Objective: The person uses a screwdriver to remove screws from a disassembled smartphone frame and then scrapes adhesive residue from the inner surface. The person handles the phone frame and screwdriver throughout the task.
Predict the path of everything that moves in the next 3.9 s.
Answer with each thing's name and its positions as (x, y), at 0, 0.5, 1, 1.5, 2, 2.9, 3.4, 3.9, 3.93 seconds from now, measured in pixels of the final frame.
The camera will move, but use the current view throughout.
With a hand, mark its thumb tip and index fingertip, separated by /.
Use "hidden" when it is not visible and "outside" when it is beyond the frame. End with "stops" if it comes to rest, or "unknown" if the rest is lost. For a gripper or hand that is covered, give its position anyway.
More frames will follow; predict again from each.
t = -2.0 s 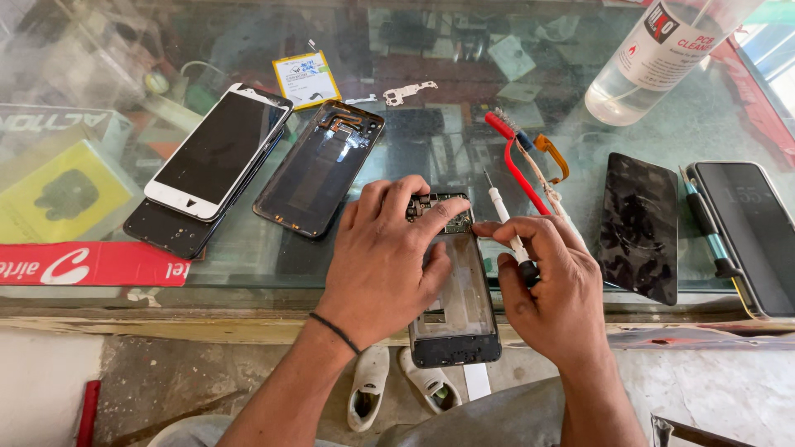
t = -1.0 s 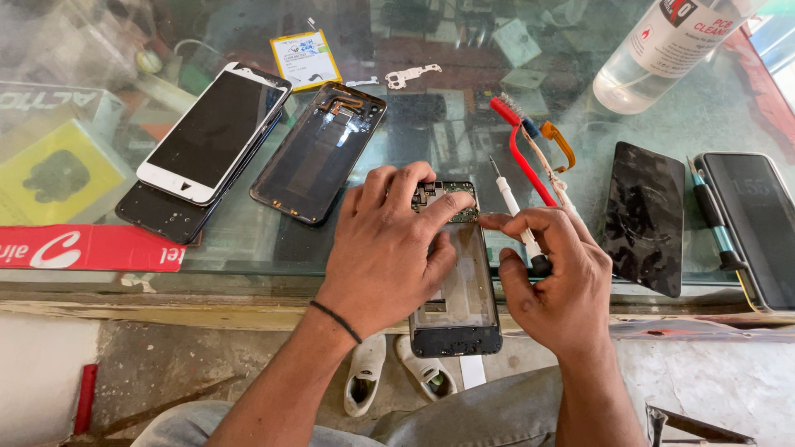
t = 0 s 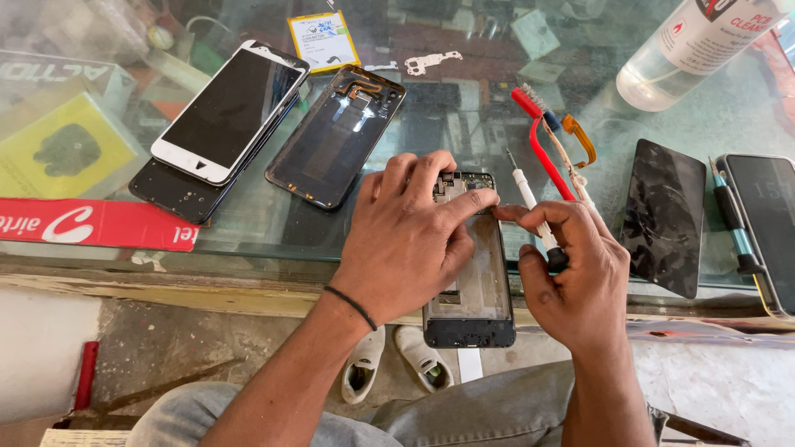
white screwdriver with black cap: (535, 211) (580, 211) (584, 221) (579, 248) stops
right hand: (537, 247)/(534, 219) (588, 220)/(568, 194) (603, 238)/(593, 208) (583, 232)/(570, 236) stops

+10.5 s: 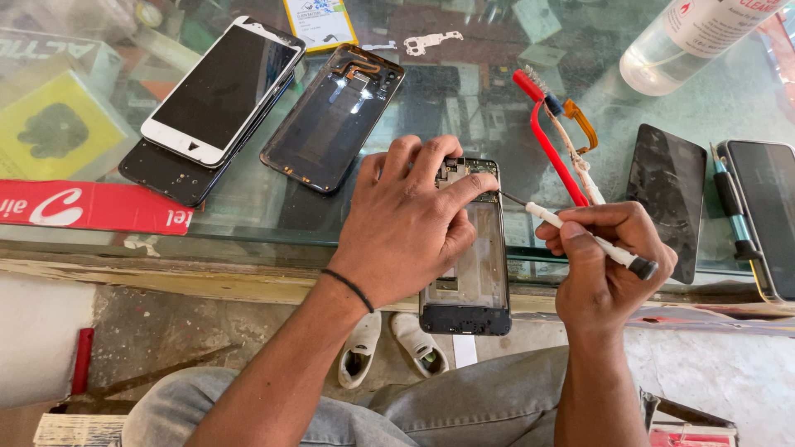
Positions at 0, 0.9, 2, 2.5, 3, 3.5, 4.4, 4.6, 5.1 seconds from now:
left hand: (454, 219)/(485, 187) (453, 216)/(473, 162) (454, 214)/(465, 161) (456, 214)/(464, 162) stops
right hand: (580, 217)/(568, 221) (581, 216)/(568, 224) (595, 230)/(584, 230) (578, 225)/(569, 226) (573, 231)/(563, 239) (580, 227)/(568, 231) (574, 229)/(564, 236) (572, 234)/(564, 238) (577, 234)/(572, 238)

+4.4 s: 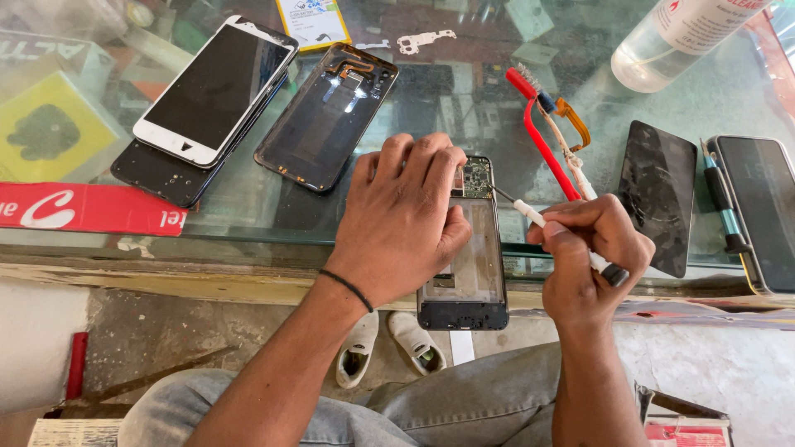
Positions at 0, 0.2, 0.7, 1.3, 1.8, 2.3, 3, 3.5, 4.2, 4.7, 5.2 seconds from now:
disassembled smartphone frame: (460, 241) (460, 242) (459, 241) (460, 240) (462, 234) (463, 230) (462, 231) (461, 232) (460, 232) (468, 224) (466, 223)
white screwdriver with black cap: (558, 233) (558, 235) (560, 235) (560, 281) (558, 288) (558, 298) (569, 325) (565, 326) (563, 325) (583, 364) (500, 362)
left hand: (449, 209)/(455, 165) (449, 210)/(456, 162) (450, 212)/(456, 165) (451, 210)/(454, 159) (451, 207)/(449, 156) (426, 191)/(440, 146) (424, 195)/(438, 149) (411, 196)/(433, 140) (420, 202)/(435, 142) (443, 198)/(429, 128) (397, 162)/(456, 147)
right hand: (567, 224)/(558, 232) (566, 229)/(558, 233) (570, 229)/(566, 233) (537, 293)/(546, 258) (476, 332)/(538, 270) (483, 332)/(545, 289) (506, 317)/(563, 317) (504, 320)/(561, 317) (500, 322)/(558, 318) (494, 343)/(572, 347) (439, 329)/(483, 352)

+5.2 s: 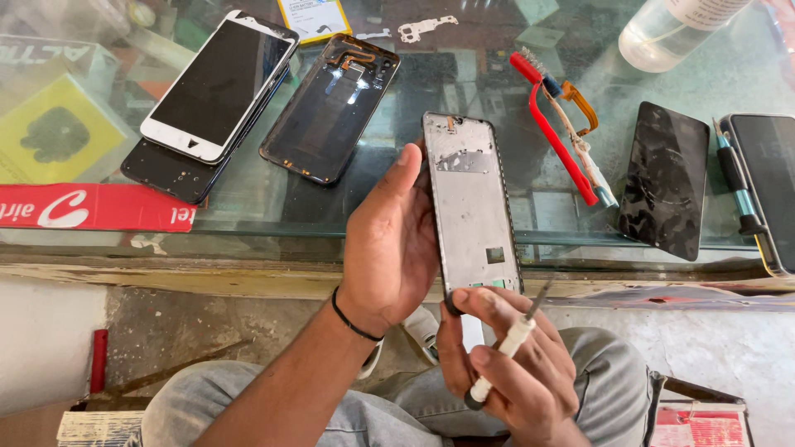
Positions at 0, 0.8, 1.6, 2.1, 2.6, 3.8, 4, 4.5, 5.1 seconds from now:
disassembled smartphone frame: (473, 209) (459, 191) (476, 198) stops
white screwdriver with black cap: (509, 345) (565, 291) (551, 205) (553, 206) (554, 212) (540, 224) (537, 215) stops
left hand: (402, 149)/(461, 134) (391, 136)/(475, 125) (423, 141)/(493, 118) (420, 142)/(478, 103) (421, 144)/(479, 108) (426, 145)/(475, 102) (422, 144)/(477, 106) (424, 146)/(475, 101) (427, 146)/(474, 100)
right hand: (449, 315)/(492, 335) (611, 338)/(588, 272) (568, 232)/(577, 213) (566, 231)/(576, 219) (567, 230)/(578, 215) (547, 237)/(560, 224) (542, 235)/(558, 219) (547, 238)/(563, 218) (547, 245)/(567, 229)

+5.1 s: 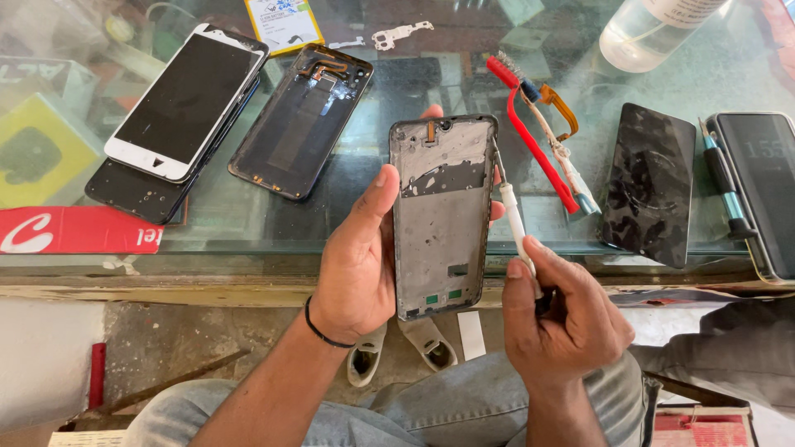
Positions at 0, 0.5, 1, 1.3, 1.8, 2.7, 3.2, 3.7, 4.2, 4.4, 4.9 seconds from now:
white screwdriver with black cap: (515, 223) (517, 232) (513, 221) (516, 215) (505, 219) (492, 217) (486, 221) (491, 216) (497, 215) (499, 214) (484, 226)
right hand: (525, 259)/(543, 242) (525, 256)/(540, 239) (516, 250)/(539, 229) (527, 255)/(542, 228) (514, 256)/(532, 229) (495, 257)/(514, 228) (489, 258)/(510, 232) (492, 254)/(513, 228) (494, 254)/(516, 227) (498, 255)/(520, 229) (490, 262)/(507, 236)

